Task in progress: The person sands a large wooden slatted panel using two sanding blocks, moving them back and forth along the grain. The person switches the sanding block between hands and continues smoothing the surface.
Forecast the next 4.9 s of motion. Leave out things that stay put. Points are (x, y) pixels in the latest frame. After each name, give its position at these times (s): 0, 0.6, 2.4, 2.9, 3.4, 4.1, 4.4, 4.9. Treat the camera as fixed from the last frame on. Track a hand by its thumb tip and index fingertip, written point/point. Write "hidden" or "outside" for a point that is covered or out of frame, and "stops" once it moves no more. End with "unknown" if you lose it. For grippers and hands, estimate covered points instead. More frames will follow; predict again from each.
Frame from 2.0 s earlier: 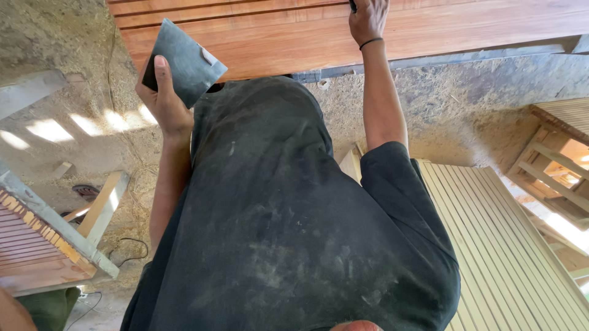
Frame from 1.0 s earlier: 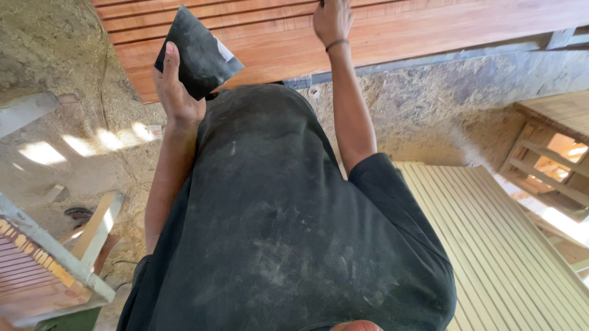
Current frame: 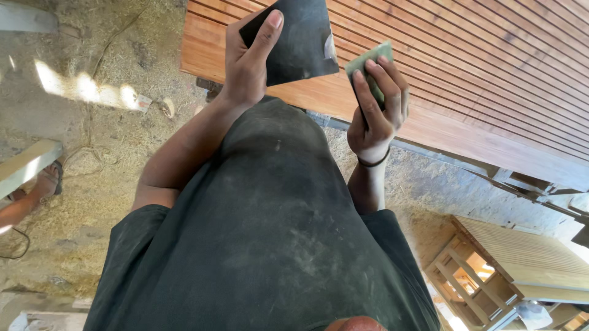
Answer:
large dark square plate with filler smear: (294, 41) (263, 24) (253, 42) (249, 48) (274, 56) (344, 67) (340, 64) (342, 60)
small black and green sanding pad: (370, 75) (310, 62) hidden hidden hidden (385, 109) (403, 113) (391, 107)
left hand: (272, 18)/(269, 56) (240, 7)/(247, 37) (238, 21)/(225, 48) (235, 26)/(228, 49) (255, 34)/(258, 33) (326, 45)/(340, 37) (324, 47)/(327, 31) (326, 41)/(334, 38)
right hand: (367, 95)/(355, 72) (305, 80)/(292, 57) unknown

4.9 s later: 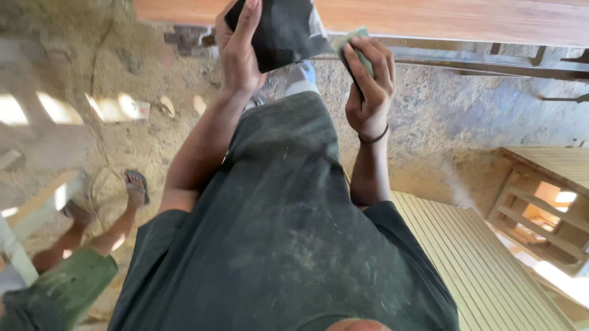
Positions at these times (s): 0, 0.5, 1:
large dark square plate with filler smear: (283, 30) (280, 27) (216, 16)
small black and green sanding pad: (355, 55) (347, 51) (374, 35)
left hand: (257, 19)/(264, 12) (256, 2)/(258, 11) (193, 21)/(184, 2)
right hand: (358, 75)/(344, 54) (337, 60)/(322, 41) (380, 35)/(376, 21)

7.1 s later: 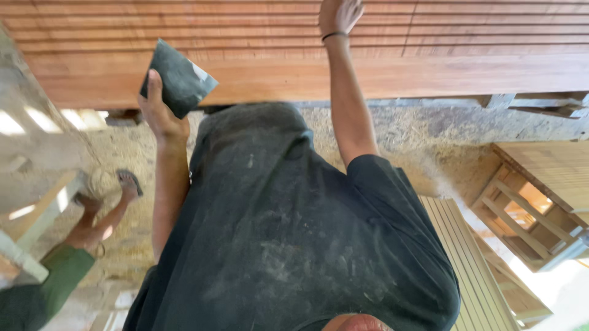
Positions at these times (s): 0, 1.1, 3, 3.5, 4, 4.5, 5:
large dark square plate with filler smear: (179, 79) (208, 121) (173, 118) (185, 112) (191, 106) (203, 113) (213, 130)
small black and green sanding pad: hidden (268, 129) hidden hidden hidden (278, 65) (257, 129)
left hand: (152, 80)/(164, 69) (176, 125)/(197, 110) (143, 122)/(141, 112) (175, 124)/(160, 108) (175, 115)/(155, 98) (171, 119)/(187, 91) (182, 139)/(174, 120)

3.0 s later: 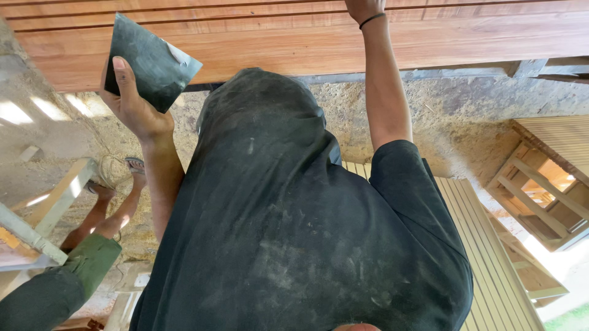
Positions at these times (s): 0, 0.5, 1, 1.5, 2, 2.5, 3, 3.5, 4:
large dark square plate with filler smear: (152, 64) (165, 57) (172, 49) (183, 54) (194, 74) (176, 103) (186, 114) (159, 119) (166, 121)
small black and green sanding pad: hidden hidden hidden (274, 3) (243, 69) (231, 80) (226, 100) (236, 124) (242, 120)
left hand: (115, 67)/(114, 56) (154, 71)/(134, 51) (152, 59)/(126, 37) (142, 59)/(162, 26) (158, 85)/(148, 62) (153, 108)/(154, 83) (158, 102)/(180, 91) (171, 109)/(179, 111) (166, 134)/(127, 131)

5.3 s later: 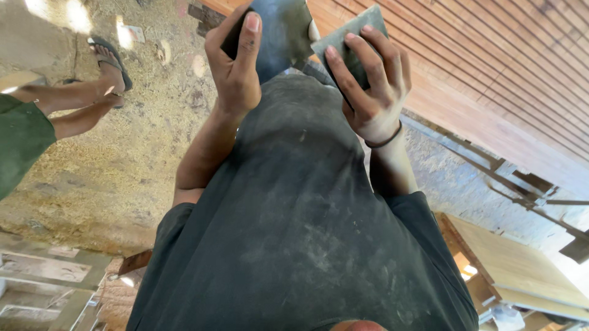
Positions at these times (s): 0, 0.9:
large dark square plate with filler smear: (274, 37) (274, 2)
small black and green sanding pad: (352, 51) (408, 110)
left hand: (249, 23)/(268, 30) outside
right hand: (344, 73)/(329, 51) (408, 116)/(408, 100)

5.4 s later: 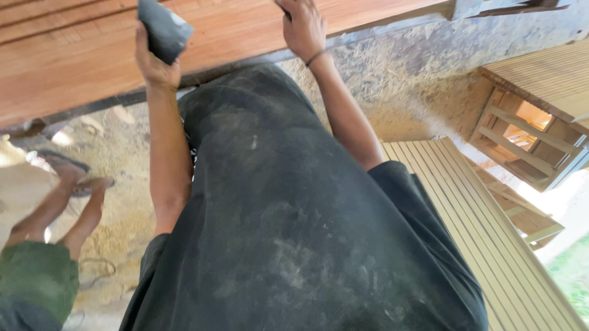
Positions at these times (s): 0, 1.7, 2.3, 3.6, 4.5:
large dark square plate with filler smear: (165, 30) hidden outside (285, 17) (291, 44)
small black and green sanding pad: (286, 12) (381, 120) (380, 80) outside hidden
right hand: (290, 14)/(281, 0) (389, 125)/(385, 109) (396, 90)/(388, 70) outside unknown

